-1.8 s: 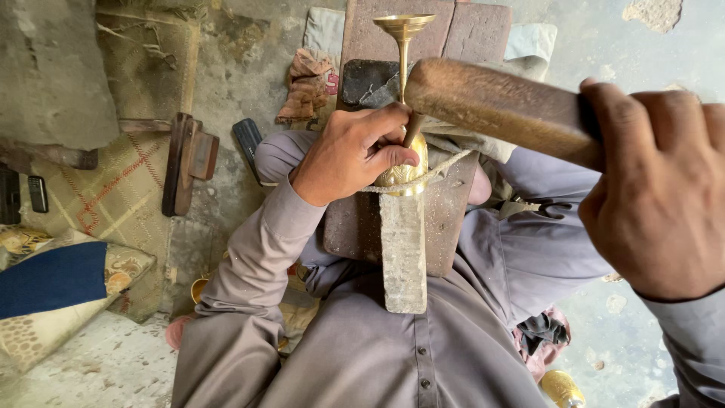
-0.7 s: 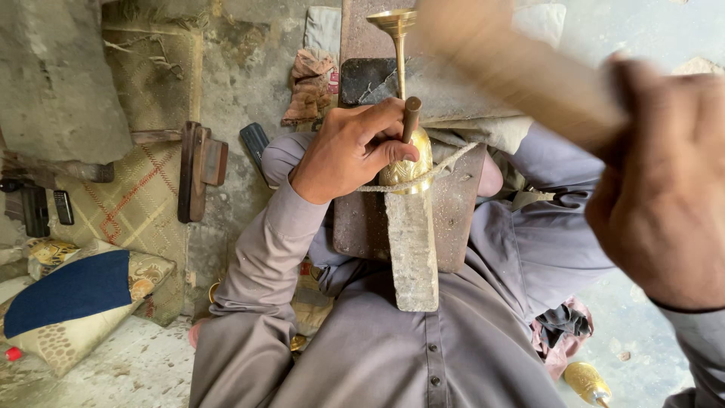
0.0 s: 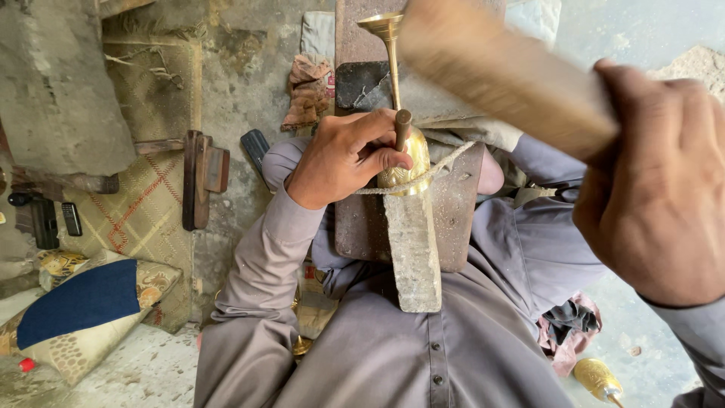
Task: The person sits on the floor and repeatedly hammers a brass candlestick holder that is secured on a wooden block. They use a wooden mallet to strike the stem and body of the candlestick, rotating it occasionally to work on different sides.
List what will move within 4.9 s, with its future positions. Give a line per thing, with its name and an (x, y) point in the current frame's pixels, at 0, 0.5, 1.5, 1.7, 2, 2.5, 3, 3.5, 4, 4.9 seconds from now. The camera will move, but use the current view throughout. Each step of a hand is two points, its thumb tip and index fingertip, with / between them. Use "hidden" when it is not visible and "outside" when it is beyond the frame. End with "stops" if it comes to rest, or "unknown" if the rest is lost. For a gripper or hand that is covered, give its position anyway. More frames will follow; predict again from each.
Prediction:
wooden mallet stick: (515, 82) (507, 99) (501, 85) (526, 63) (493, 107) (521, 55) (480, 89) (505, 50) (497, 101) (487, 104)
small metal chisel: (402, 129) (397, 126) (397, 123) (397, 122) (401, 130) (397, 120) (395, 123) (395, 122) (398, 128) (390, 143)
right hand: (621, 148)/(611, 69) (637, 139)/(605, 60) (615, 136)/(608, 52) (598, 127)/(600, 48) (597, 130)/(594, 77) (613, 117)/(630, 44) (592, 129)/(586, 63) (605, 99)/(612, 39) (603, 128)/(600, 67) (632, 142)/(609, 82)

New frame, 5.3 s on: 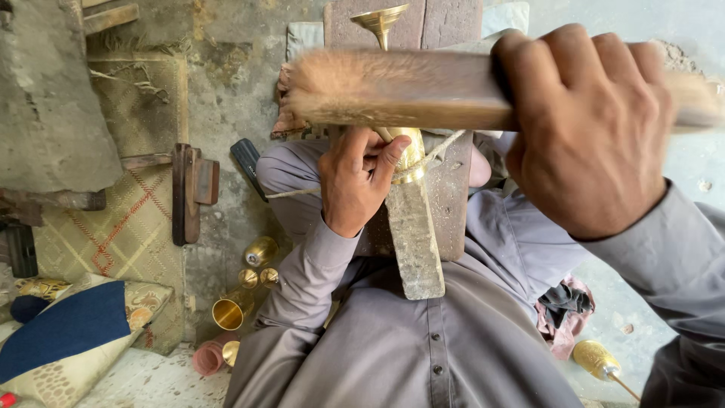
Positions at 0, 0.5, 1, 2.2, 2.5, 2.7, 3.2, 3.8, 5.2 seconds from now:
wooden mallet stick: (442, 91) (473, 100) (649, 122) (539, 244) (558, 235) (561, 231) (593, 200) (509, 98) (487, 132)
small metal chisel: (385, 135) (338, 157) (296, 177) hidden hidden (329, 150) (332, 171) (383, 164) (396, 183)
long-stemmed brass goblet (candlestick): (408, 143) (408, 143) (408, 143) (389, 156) (397, 154) (394, 187) stops
left hand: (404, 143)/(384, 144) (413, 139)/(388, 138) (324, 183)/(307, 173) (379, 129)/(357, 133) (386, 138)/(371, 136) (346, 159)/(333, 137) (365, 186)/(341, 171) (401, 191)/(385, 158) (408, 197)/(395, 178)
right hand: (545, 94)/(528, 58) (547, 101)/(548, 80) (620, 192)/(648, 183) (511, 282)/(526, 261) (522, 277)/(539, 260) (532, 264)/(551, 251) (551, 243)/(580, 227) (538, 139)/(568, 90) (573, 124)/(557, 89)

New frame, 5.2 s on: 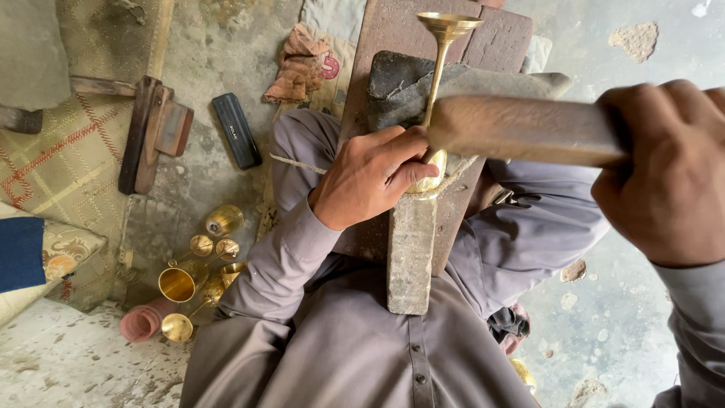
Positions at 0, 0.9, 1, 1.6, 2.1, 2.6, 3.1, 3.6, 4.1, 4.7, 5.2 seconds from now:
wooden mallet stick: (532, 130) (549, 119) (649, 84) (545, 156) (502, 119) (495, 100) (521, 109) (525, 62) (530, 78) (492, 106) (518, 105)
small metal chisel: (429, 154) (442, 148) (445, 144) (414, 137) (376, 139) (395, 140) (406, 141) (386, 137) (407, 135) (398, 146) (413, 149)
left hand: (437, 171)/(429, 150) (444, 171)/(447, 136) (445, 168)/(448, 139) (433, 152)/(424, 145) (409, 155)/(387, 160) (408, 159)/(395, 145) (418, 166)/(405, 137) (407, 156)/(392, 152) (419, 163)/(405, 139) (417, 157)/(398, 143) (425, 164)/(409, 139)
right hand: (611, 146)/(619, 111) (622, 136)/(638, 101) (619, 135)/(627, 110) (641, 191)/(630, 138) (634, 120)/(613, 69) (603, 67)/(589, 55) (620, 96)/(619, 88) (623, 104)/(592, 64) (608, 99)/(600, 59) (631, 102)/(585, 50) (642, 117)/(605, 76)

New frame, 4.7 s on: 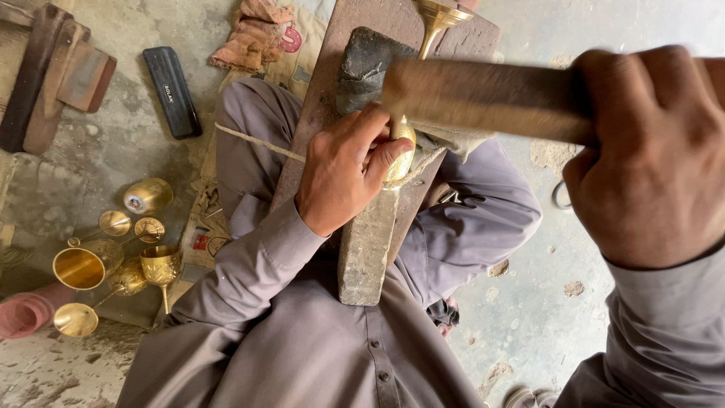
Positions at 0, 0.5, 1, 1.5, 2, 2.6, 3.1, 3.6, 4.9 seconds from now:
wooden mallet stick: (504, 100) (518, 104) (593, 65) (605, 66) (504, 99) (526, 45) (535, 59) (511, 74) (482, 81)
small metal chisel: (395, 127) (408, 133) (409, 119) (410, 120) (413, 130) (418, 114) (435, 116) (422, 114) (424, 115)
left hand: (414, 142)/(395, 124) (418, 150)/(405, 121) (418, 149)/(405, 121) (420, 147)/(411, 114) (424, 150)/(411, 126) (424, 142)/(412, 112) (425, 144)/(422, 116) (427, 144)/(416, 110) (429, 147)/(424, 121)
right hand: (626, 116)/(615, 59) (623, 132)/(607, 89) (613, 123)/(642, 63) (606, 132)/(616, 90) (574, 105)/(568, 74) (563, 102)/(567, 73) (554, 112)/(559, 77) (570, 100)/(569, 73) (544, 113)/(544, 94)

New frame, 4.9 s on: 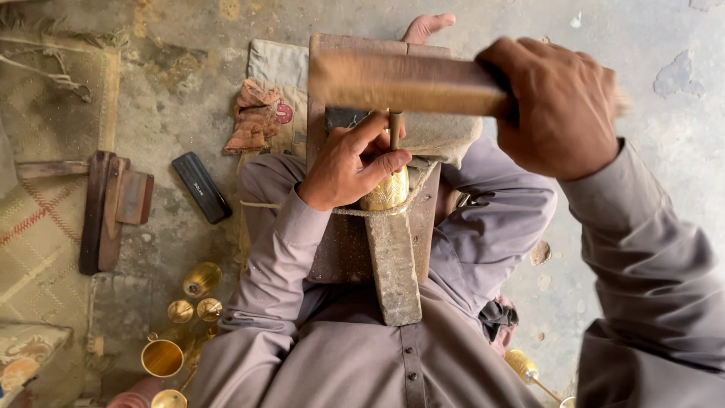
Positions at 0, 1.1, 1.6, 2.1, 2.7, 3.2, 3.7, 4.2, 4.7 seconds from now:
wooden mallet stick: (436, 85) (423, 90) (409, 64) (409, 66) (430, 51) (430, 61) (416, 109) (411, 63) (423, 128)
small metal chisel: (395, 130) (396, 134) (395, 131) (398, 136) (397, 138) (396, 141) (395, 148) (395, 149) (396, 161)
left hand: (409, 155)/(398, 136) (411, 157)/(405, 136) (409, 158)/(404, 140) (411, 162)/(408, 140) (409, 163)/(408, 144) (408, 165)/(408, 146) (405, 168)/(407, 148) (405, 173)/(407, 151) (407, 176)/(413, 157)
right hand: (501, 92)/(492, 76) (509, 95)/(491, 80) (499, 102)/(484, 83) (485, 92)/(481, 66) (484, 110)/(486, 73) (492, 123)/(482, 94) (496, 107)/(491, 90) (464, 109)/(471, 78) (496, 130)/(498, 119)

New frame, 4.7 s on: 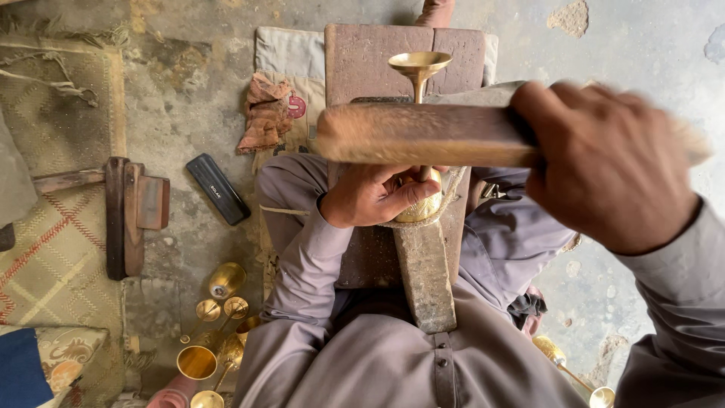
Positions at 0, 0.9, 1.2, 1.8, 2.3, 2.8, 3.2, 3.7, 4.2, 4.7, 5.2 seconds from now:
wooden mallet stick: (453, 135) (482, 144) (648, 142) (568, 196) (557, 213) (557, 208) (547, 179) (568, 127) (558, 127) (588, 101) (570, 121)
small metal chisel: (425, 173) (427, 174) (294, 161) (387, 147) (371, 158) (390, 170) (435, 105) (484, 108) (493, 120) stops
long-stemmed brass goblet (candlestick): (420, 196) (420, 196) (420, 196) (446, 169) (441, 168) (461, 183) (474, 186) stops
left hand: (437, 189)/(443, 169) (432, 191)/(432, 173) (321, 169)/(306, 152) (434, 170)/(388, 124) (400, 183)/(365, 141) (409, 197)/(383, 162) (453, 142)/(426, 121) (475, 146)/(485, 100) (468, 146)/(481, 118) (474, 148)/(487, 108) (476, 150)/(487, 116)
right hand: (538, 138)/(541, 126) (577, 155)/(573, 149) (583, 205)/(611, 189) (525, 222)/(529, 220) (521, 241)/(525, 230) (522, 235)/(520, 227) (523, 211)/(537, 198) (549, 184)/(569, 152) (555, 178)/(570, 146) (565, 166)/(589, 138) (608, 160)/(627, 127)

